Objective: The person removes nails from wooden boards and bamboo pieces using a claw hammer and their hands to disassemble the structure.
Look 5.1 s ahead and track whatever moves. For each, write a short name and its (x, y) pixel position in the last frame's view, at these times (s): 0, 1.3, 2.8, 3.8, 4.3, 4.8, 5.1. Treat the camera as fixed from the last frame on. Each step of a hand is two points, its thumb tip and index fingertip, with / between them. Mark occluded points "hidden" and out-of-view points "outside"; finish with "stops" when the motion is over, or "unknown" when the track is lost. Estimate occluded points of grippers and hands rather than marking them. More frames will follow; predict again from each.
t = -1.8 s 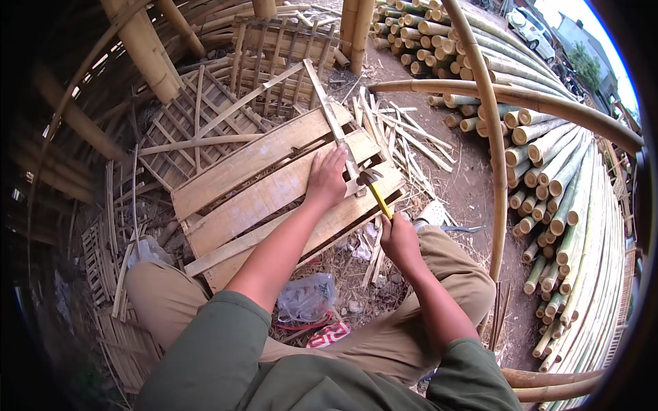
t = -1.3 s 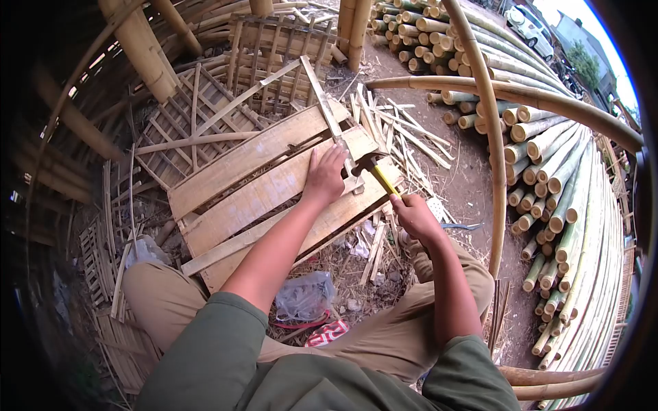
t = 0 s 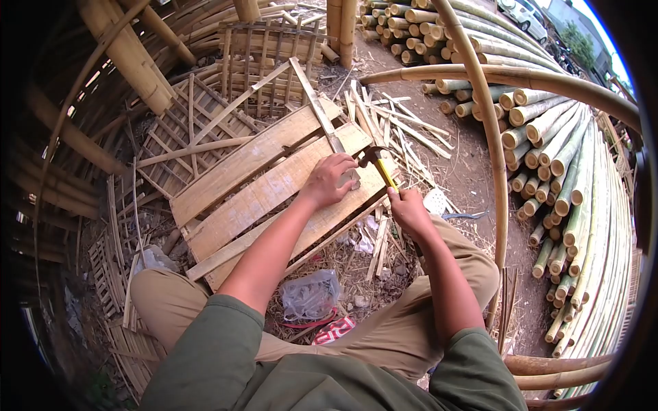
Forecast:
claw hammer with yellow and black handle: (391, 183) (394, 156) (378, 141) (373, 174) (369, 172) (365, 169) (362, 166)
left hand: (350, 180)/(354, 164) (329, 171)/(338, 147) (322, 167)/(320, 147) stops
right hand: (388, 188)/(392, 207) (397, 162)/(406, 176) (385, 148)/(389, 142) (349, 182)/(374, 187) (345, 175)/(362, 191) (344, 180)/(365, 181) (345, 179)/(365, 177)

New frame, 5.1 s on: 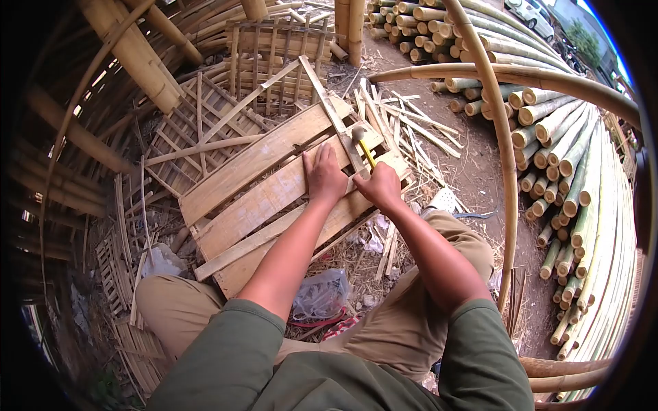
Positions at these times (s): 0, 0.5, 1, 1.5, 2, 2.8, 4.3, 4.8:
claw hammer with yellow and black handle: (373, 165) (385, 157) (380, 209) (384, 208) (391, 171) (397, 178) (390, 176) (391, 176)
left hand: (336, 166)/(330, 147) (333, 165)/(331, 147) (319, 162)/(314, 142) (317, 162)/(313, 143) (322, 163)/(316, 145) stops
right hand: (356, 178)/(376, 177) (377, 153)/(390, 172) (374, 212)/(385, 212) (379, 209)/(387, 215) (389, 168)/(399, 182) (392, 177)/(406, 185) (384, 176)/(398, 183) (385, 177)/(398, 183)

